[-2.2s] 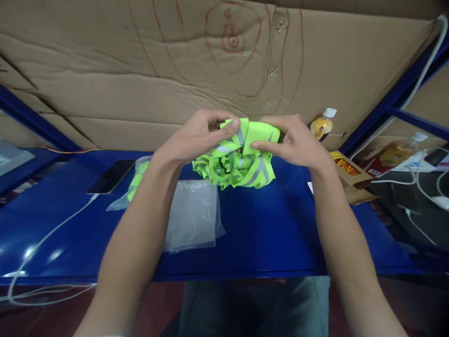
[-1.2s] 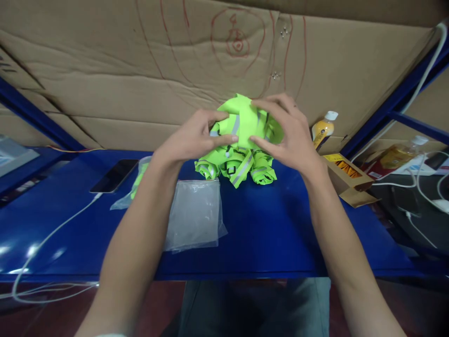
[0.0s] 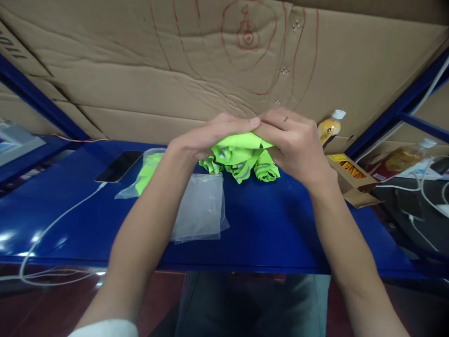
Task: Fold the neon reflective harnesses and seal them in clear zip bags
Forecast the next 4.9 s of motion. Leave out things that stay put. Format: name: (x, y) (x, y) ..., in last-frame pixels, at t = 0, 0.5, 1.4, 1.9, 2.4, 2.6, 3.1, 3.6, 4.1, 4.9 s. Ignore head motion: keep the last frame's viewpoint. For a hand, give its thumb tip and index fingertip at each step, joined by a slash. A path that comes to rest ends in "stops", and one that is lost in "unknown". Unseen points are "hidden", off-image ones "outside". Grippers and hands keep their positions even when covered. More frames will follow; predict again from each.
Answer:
neon reflective harness: (243, 146) (253, 177) (260, 194) (267, 190) (267, 193) (267, 187) (267, 185) (269, 183) (262, 172) (265, 188)
left hand: (269, 124)/(253, 141) (261, 184)/(257, 166) (265, 209)/(266, 193) (274, 195)/(267, 185) (266, 194)/(263, 188) (262, 188)/(265, 186) (256, 190)/(272, 176) (270, 193)/(265, 173) (268, 181)/(259, 173) (272, 185)/(268, 164)
right hand: (261, 131)/(245, 135) (249, 210)/(249, 152) (271, 196)/(257, 193) (274, 191)/(269, 179) (269, 171)/(264, 182) (270, 169)/(266, 178) (267, 173)/(264, 177) (273, 178)/(268, 170) (271, 177)/(285, 146) (268, 173)/(263, 170)

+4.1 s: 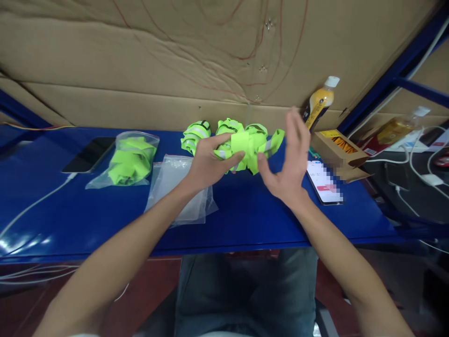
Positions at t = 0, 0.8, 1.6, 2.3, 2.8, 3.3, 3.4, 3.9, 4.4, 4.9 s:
neon reflective harness: (247, 149) (250, 165) (253, 175) (265, 148) (262, 149) (254, 159) (253, 159) (260, 156) (254, 152) (249, 143)
left hand: (253, 157)/(244, 150) (257, 159)/(253, 138) (247, 156)/(262, 154) (254, 152)/(238, 124) (253, 151)/(241, 151) unknown
right hand: (256, 152)/(271, 116) (253, 147)/(249, 147) (240, 181)/(243, 164) (267, 144)/(276, 134) (269, 146)/(276, 133) (256, 163)/(260, 149) (255, 162)/(259, 148) (257, 154)/(266, 136) (258, 154)/(275, 142) (255, 154)/(269, 121)

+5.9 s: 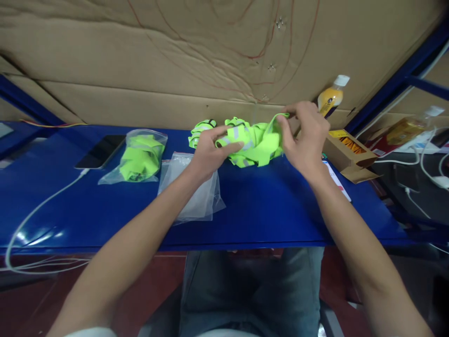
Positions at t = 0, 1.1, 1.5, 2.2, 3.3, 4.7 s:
neon reflective harness: (253, 143) (254, 155) (254, 164) (238, 153) (243, 162) (251, 152)
left hand: (250, 144)/(244, 136) (244, 129)/(244, 130) (264, 153)/(255, 128) (242, 127)/(227, 125) (254, 142)/(242, 138) (234, 119)/(234, 110)
right hand: (274, 118)/(277, 120) (252, 164)/(252, 161) (243, 172)/(257, 168) (247, 142)/(247, 156) (255, 146)/(248, 143) (255, 140)/(248, 145)

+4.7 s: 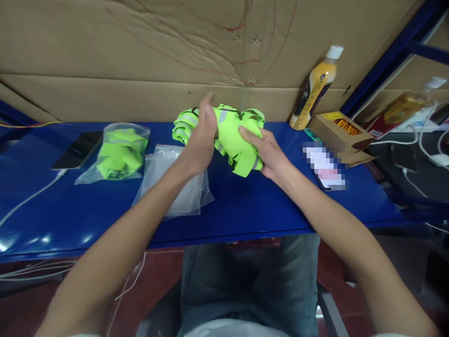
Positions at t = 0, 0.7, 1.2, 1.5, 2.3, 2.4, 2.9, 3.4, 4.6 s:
neon reflective harness: (236, 139) (255, 133) (259, 147) (255, 155) (249, 165) (249, 166) (250, 164) (246, 163) (235, 151)
clear zip bag: (174, 179) (174, 174) (191, 142) (189, 150) (191, 166) (191, 167) (200, 172) (193, 157) (193, 156)
clear zip bag: hidden hidden (228, 159) (227, 165) (226, 177) stops
left hand: (210, 101)/(216, 94) (200, 159)/(164, 113) (226, 167)/(236, 104) (230, 174)/(245, 119) (235, 183)/(224, 148) (235, 182)/(226, 150) (226, 151)/(213, 152) (229, 156)/(218, 167) (228, 170)/(225, 137)
right hand: (236, 124)/(233, 132) (253, 115)/(251, 123) (247, 140)/(252, 143) (244, 149)/(246, 148) unknown

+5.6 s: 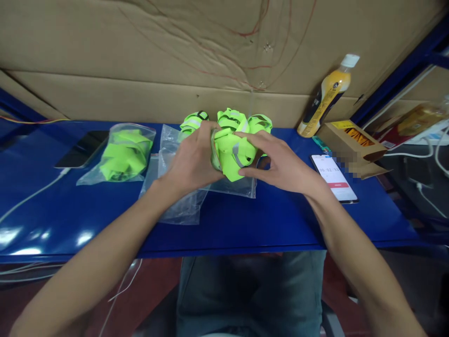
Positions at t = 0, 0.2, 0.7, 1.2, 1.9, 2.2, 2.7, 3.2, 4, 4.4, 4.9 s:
neon reflective harness: (234, 154) (233, 157) (233, 150) (234, 147) (228, 153) (219, 160) (216, 168) (205, 150) (187, 151) (180, 146) (205, 161)
clear zip bag: (189, 159) (190, 163) (199, 161) (206, 162) (204, 166) (201, 170) (208, 170) (201, 164) (187, 154) (178, 147) (202, 157)
left hand: (231, 166)/(223, 134) (231, 169)/(227, 136) (242, 183)/(232, 114) (247, 174)/(230, 143) (237, 182)/(228, 138) (225, 183)/(221, 165) (236, 178)/(226, 162) unknown
right hand: (239, 174)/(232, 144) (231, 174)/(231, 156) (238, 167)/(244, 147) (239, 153)/(247, 137) (225, 163)/(233, 150) (227, 166)/(227, 142) (224, 164)/(222, 169) (212, 173)/(198, 155) (162, 163)/(183, 160) (156, 143)/(166, 125) (208, 144)/(217, 140)

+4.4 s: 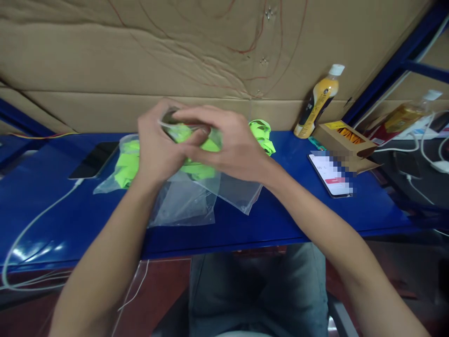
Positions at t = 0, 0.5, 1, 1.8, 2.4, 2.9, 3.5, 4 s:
neon reflective harness: (195, 152) (216, 164) (227, 154) (234, 158) (236, 163) (232, 160) (233, 161) (242, 158)
clear zip bag: (193, 153) (214, 160) (226, 151) (233, 153) (235, 159) (231, 155) (233, 157) (243, 153)
left hand: (208, 131)/(194, 124) (226, 136)/(217, 126) (226, 132)/(217, 145) (242, 147)/(237, 143) (233, 133)/(237, 138) (218, 124)/(221, 144) (219, 123)/(217, 146) (250, 145)/(240, 133)
right hand: (176, 150)/(184, 134) (220, 149)/(225, 145) (236, 138)/(245, 135) (241, 131)/(242, 135) (242, 130)/(241, 136) (250, 125)/(246, 134) (251, 121)/(246, 135) (259, 115)/(253, 126)

